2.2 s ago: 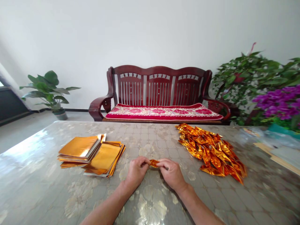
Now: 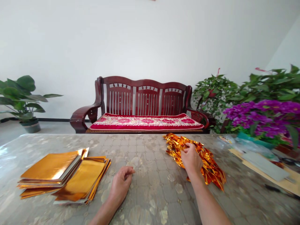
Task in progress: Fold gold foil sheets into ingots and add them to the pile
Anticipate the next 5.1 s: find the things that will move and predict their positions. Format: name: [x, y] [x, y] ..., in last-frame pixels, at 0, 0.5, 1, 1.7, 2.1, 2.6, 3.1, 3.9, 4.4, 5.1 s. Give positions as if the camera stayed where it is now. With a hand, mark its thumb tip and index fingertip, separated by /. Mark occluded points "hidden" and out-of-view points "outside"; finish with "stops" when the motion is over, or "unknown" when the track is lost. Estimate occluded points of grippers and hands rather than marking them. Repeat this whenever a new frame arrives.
left hand: [130, 175]/[134, 173] [130, 176]/[134, 174] [129, 177]/[136, 174] [80, 188]/[88, 179] [76, 193]/[84, 187] [80, 184]/[82, 188] [75, 213]/[81, 195] [72, 205]/[81, 187] [85, 194]/[87, 183] [82, 187]/[86, 182]
right hand: [184, 151]/[187, 145] [185, 153]/[183, 147] [166, 166]/[160, 160] [154, 174]/[150, 173] [154, 174]/[150, 175] stops

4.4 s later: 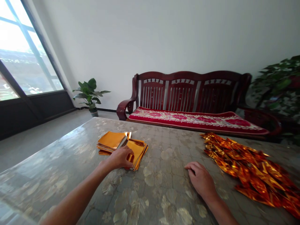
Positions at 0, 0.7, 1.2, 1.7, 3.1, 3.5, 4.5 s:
gold foil sheet with white back: [135, 151] [135, 151] [135, 150] [135, 149] [176, 166] [176, 167] [178, 161]
left hand: [132, 165]/[132, 157] [130, 159]/[132, 157] [134, 157]/[132, 153] [131, 153]/[131, 155] [165, 163]/[167, 161] [162, 160]/[159, 157] [165, 170]/[171, 169]
right hand: [191, 169]/[186, 170] [191, 169]/[185, 170] [191, 170]/[186, 170] [191, 170]/[186, 170] [177, 181]/[176, 183] [179, 181]/[176, 183] [182, 181]/[177, 167]

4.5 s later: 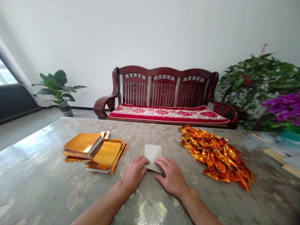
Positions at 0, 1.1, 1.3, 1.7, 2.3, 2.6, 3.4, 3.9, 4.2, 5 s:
left hand: [143, 167]/[149, 165] [150, 167]/[149, 170] [150, 166]/[147, 170] [148, 166]/[145, 169] [149, 166]/[145, 169] [148, 166]/[144, 169] [149, 166]/[144, 168] [149, 167]/[143, 167] [149, 167]/[144, 164] [154, 177]/[157, 170]
right hand: [159, 175]/[155, 162] [161, 168]/[162, 172] [161, 167]/[163, 172] [163, 166]/[165, 171] [165, 168]/[165, 172] [166, 167]/[166, 172] [167, 168]/[168, 173] [167, 168]/[168, 172] [167, 168]/[168, 171] [163, 165]/[164, 161]

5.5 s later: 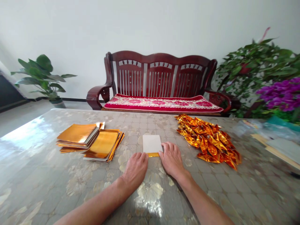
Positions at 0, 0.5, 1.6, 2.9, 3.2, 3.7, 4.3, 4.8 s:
left hand: [145, 162]/[147, 160] [145, 163]/[147, 162] [145, 149]/[149, 150] [147, 152]/[147, 155] [146, 151]/[146, 153] [146, 152]/[146, 152] stops
right hand: [161, 151]/[162, 144] [166, 147]/[166, 148] [155, 154]/[155, 148] [159, 152]/[161, 155] [159, 151]/[160, 155] [159, 151]/[160, 153] stops

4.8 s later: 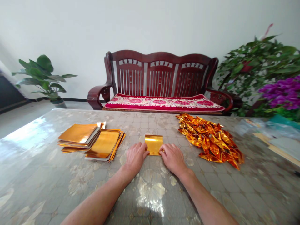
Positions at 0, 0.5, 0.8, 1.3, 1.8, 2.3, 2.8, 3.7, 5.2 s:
left hand: [147, 151]/[146, 150] [151, 161]/[154, 156] [150, 161]/[153, 157] [146, 160]/[147, 160] [148, 152]/[147, 154] [147, 152]/[143, 144] [147, 153]/[143, 145] [147, 149]/[146, 138] [148, 145]/[139, 133]
right hand: [161, 151]/[161, 152] [160, 152]/[160, 153] [158, 156]/[156, 156] [164, 154]/[164, 156] [161, 151]/[164, 150] [162, 151]/[163, 153] [162, 151]/[164, 146] [162, 150]/[164, 141] [171, 144]/[164, 140]

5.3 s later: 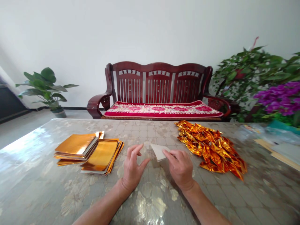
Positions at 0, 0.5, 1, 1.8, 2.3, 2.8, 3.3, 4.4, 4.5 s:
gold foil sheet with white back: [159, 153] [156, 155] [156, 157] [156, 156] [156, 156] [156, 156] [156, 157] [152, 170] [152, 169]
left hand: [147, 157]/[142, 145] [152, 163]/[150, 167] [150, 162]/[147, 165] [149, 160]/[144, 163] [153, 167]/[155, 167] [151, 173]/[154, 171] [150, 171]/[155, 168] [149, 164]/[151, 162] [149, 163]/[151, 161]
right hand: [170, 155]/[162, 151] [159, 163]/[158, 164] [163, 162]/[162, 165] [164, 161]/[163, 162] [164, 161]/[164, 157] [164, 161]/[162, 152] [167, 161]/[161, 158] [164, 166]/[157, 167] [164, 166]/[157, 167]

